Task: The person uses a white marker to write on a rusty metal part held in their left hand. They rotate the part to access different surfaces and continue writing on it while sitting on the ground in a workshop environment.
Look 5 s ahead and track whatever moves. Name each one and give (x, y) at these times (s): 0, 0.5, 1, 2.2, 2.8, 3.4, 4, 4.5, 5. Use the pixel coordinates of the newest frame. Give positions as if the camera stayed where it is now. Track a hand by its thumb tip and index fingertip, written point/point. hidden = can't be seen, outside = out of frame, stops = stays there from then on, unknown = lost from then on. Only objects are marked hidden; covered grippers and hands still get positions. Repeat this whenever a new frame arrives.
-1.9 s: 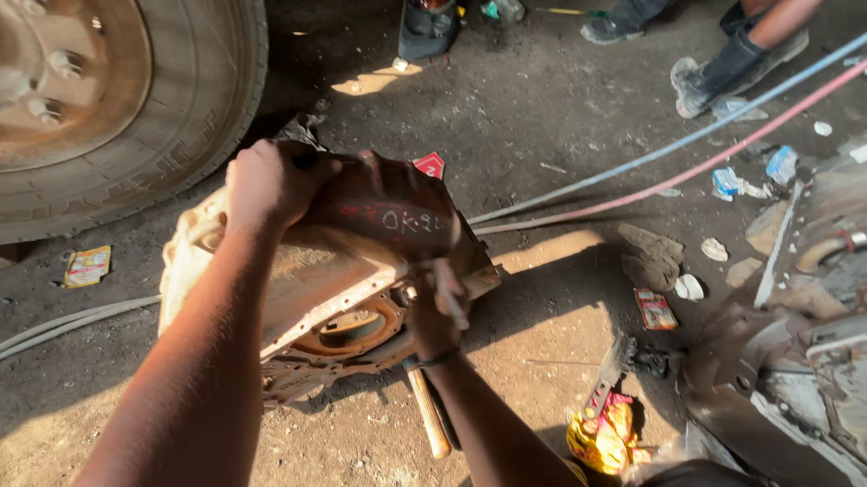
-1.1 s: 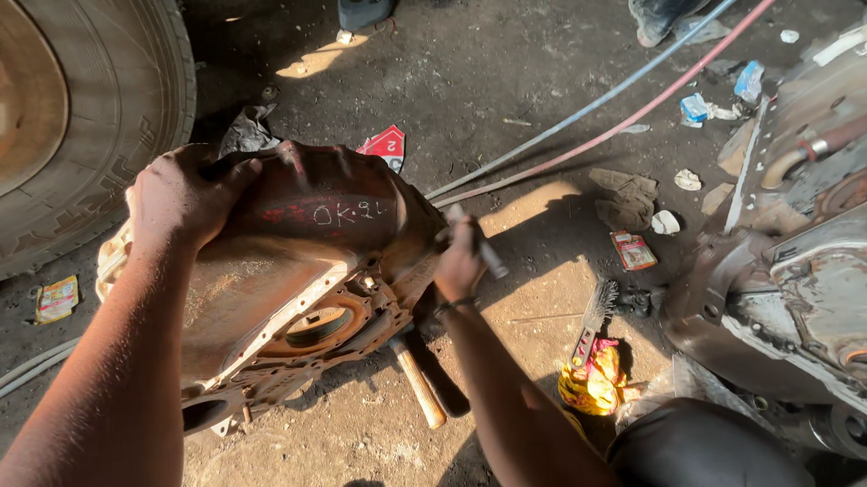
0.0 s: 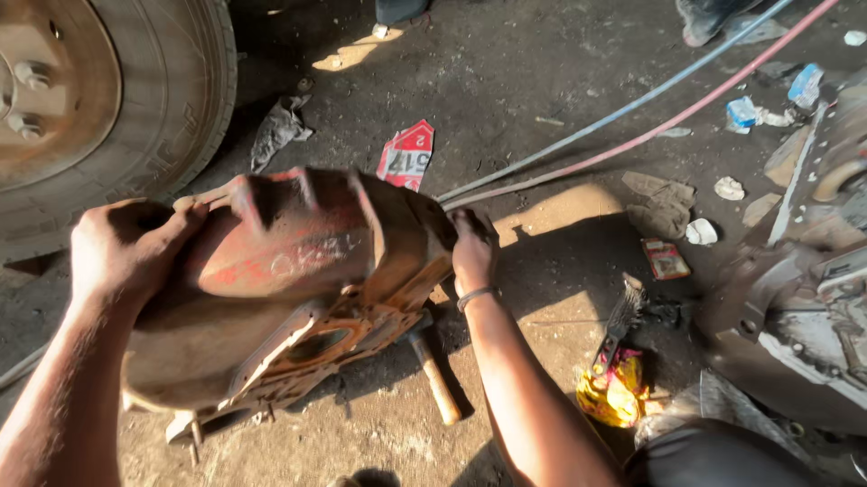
rusty metal engine housing: (284, 291) (298, 298) (255, 306) outside outside (246, 341) (259, 336) (265, 345) (268, 290)
thin flat metal blade: hidden hidden hidden (200, 206) (250, 311) hidden hidden hidden hidden
left hand: (199, 213)/(176, 221) (207, 225)/(186, 237) (128, 245)/(116, 256) outside outside (155, 261)/(129, 284) (98, 276)/(89, 288) (127, 277)/(123, 291) (113, 193)/(116, 207)
right hand: (462, 212)/(459, 224) (471, 211)/(441, 209) (456, 216)/(429, 214) (154, 189)/(145, 186) (201, 314)/(192, 263) (469, 279)/(446, 270) (471, 268)/(465, 268) (482, 270)/(471, 267) (450, 232)/(441, 243)

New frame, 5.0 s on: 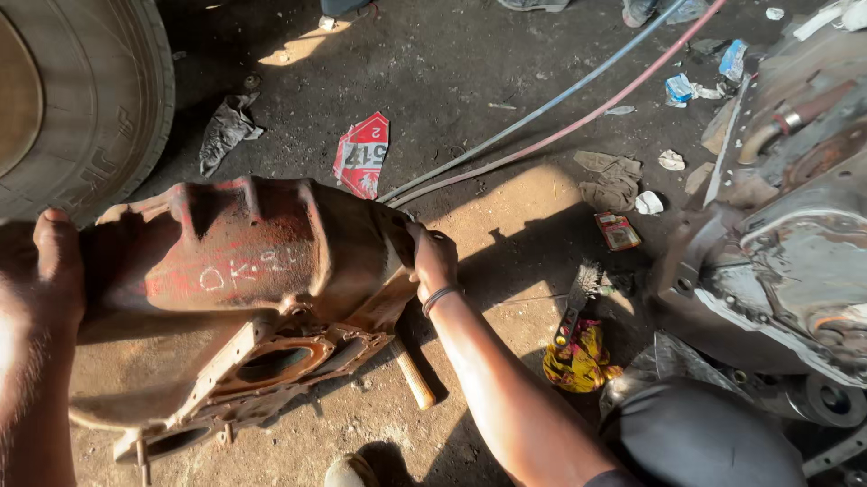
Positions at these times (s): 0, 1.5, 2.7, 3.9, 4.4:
rusty metal engine housing: (237, 304) (227, 300) (226, 302) (220, 305) (214, 308)
left hand: (61, 222)/(66, 236) (225, 188)/(204, 183) (264, 211)/(222, 197) (264, 197)/(219, 193) (258, 199)/(220, 203)
right hand: (418, 230)/(411, 242) (371, 229)/(384, 234) (402, 234)/(389, 230) (320, 197)/(330, 193) (335, 199)/(334, 191)

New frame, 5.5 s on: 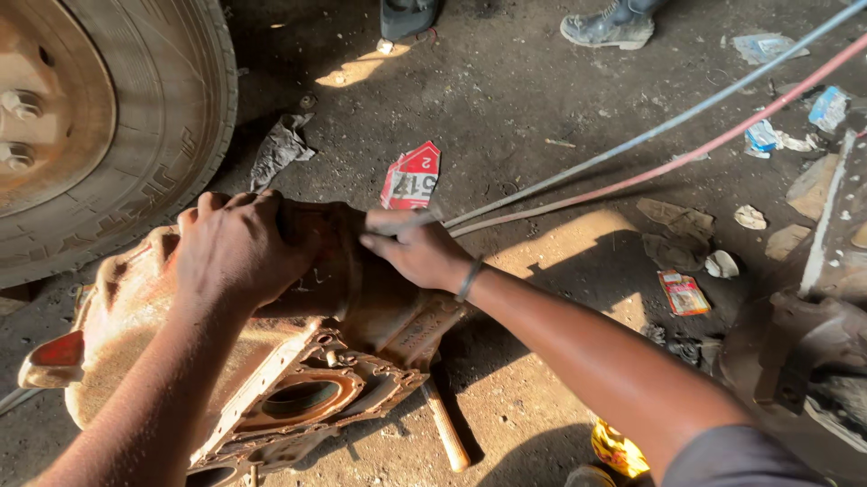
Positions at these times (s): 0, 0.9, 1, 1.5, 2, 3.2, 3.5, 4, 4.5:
thin flat metal blade: (410, 222) (417, 222) (426, 211) (447, 212) (446, 244) (455, 254) (456, 241) (437, 270) (444, 256)
right hand: (372, 229)/(382, 228) (385, 236)/(397, 235) (383, 235)/(392, 234) (425, 229)/(429, 235) (416, 261)/(439, 260) (417, 250)/(435, 259) (416, 248)/(433, 258) (409, 255)/(428, 263) (406, 250)/(429, 259)

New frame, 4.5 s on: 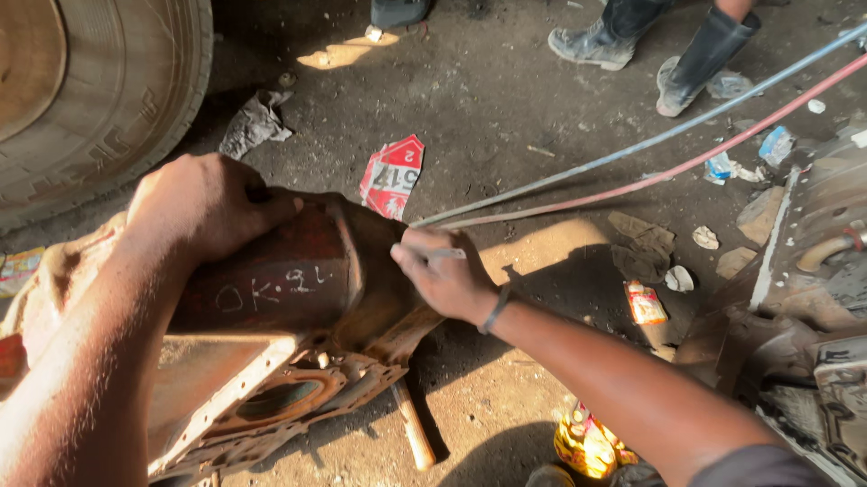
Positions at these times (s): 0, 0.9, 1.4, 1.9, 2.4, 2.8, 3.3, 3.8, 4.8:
thin flat metal blade: (438, 254) (422, 251) (428, 238) (421, 249) (414, 274) (405, 266) (390, 250) (405, 275) (421, 265)
right hand: (399, 246)/(422, 257) (388, 247)/(410, 254) (389, 244)/(410, 248) (393, 250)/(399, 248) (387, 259)/(401, 257) (379, 260)/(396, 255) (366, 257)/(384, 255) (379, 264)/(396, 265) (389, 256)/(409, 260)

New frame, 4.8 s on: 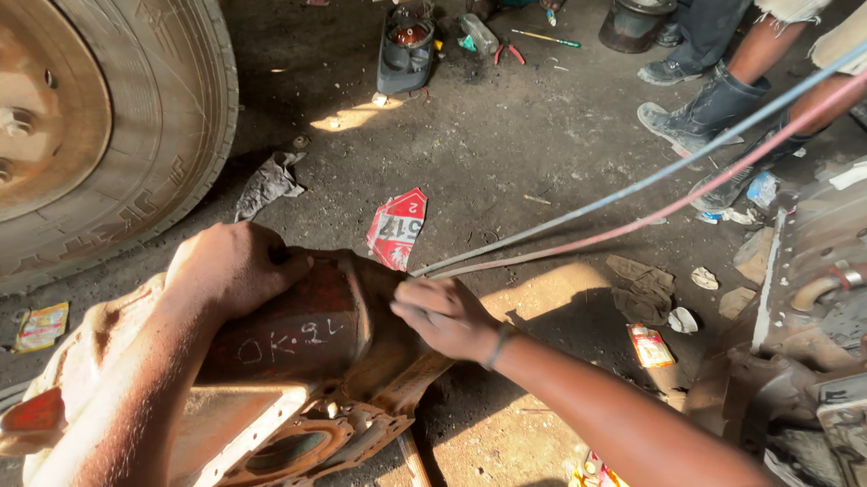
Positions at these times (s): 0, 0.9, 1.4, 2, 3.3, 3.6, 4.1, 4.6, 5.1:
thin flat metal blade: (423, 313) (395, 291) (393, 300) (413, 316) (406, 272) (435, 266) (418, 272) (423, 274) (425, 261)
right hand: (392, 304)/(411, 307) (375, 291)/(385, 290) (378, 296)/(387, 296) (389, 305)/(406, 309) (391, 277)/(398, 281) (406, 273)/(407, 273) (408, 286)/(413, 288) (407, 296)/(412, 296) (412, 286)/(423, 287)

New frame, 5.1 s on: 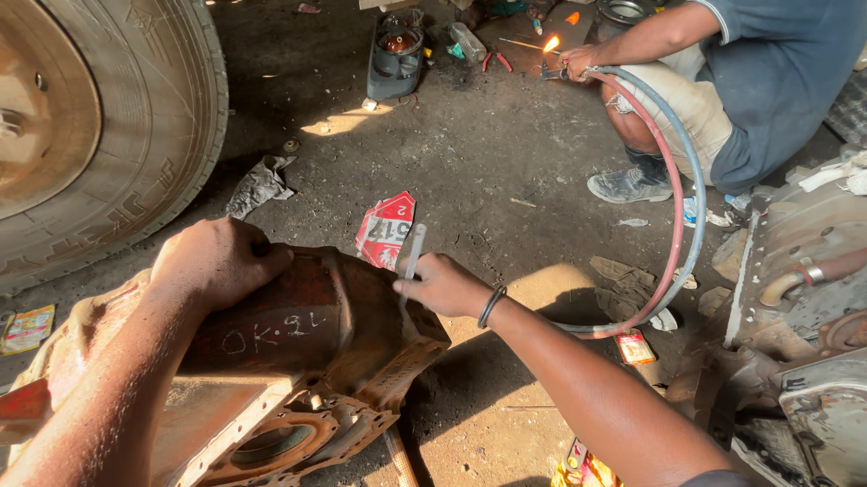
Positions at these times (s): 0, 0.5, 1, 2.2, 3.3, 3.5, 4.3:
rusty metal engine housing: (233, 369) (231, 372) (233, 376) (224, 391) (216, 401) (215, 401) (252, 385)
thin flat metal blade: (412, 260) (438, 253) (470, 291) (451, 316) (453, 349) (475, 337) hidden
left hand: (289, 261)/(263, 254) (288, 260)/(262, 251) (281, 262)/(257, 254) (295, 263)/(263, 259) (295, 271)/(261, 267) (294, 276)/(261, 272) (348, 282)/(313, 275)
right hand: (399, 284)/(411, 286) (414, 262)/(414, 270) (446, 300)/(444, 310) (423, 314)/(433, 322) (420, 349)/(423, 361) (444, 327)/(443, 335) (443, 283)/(436, 287)

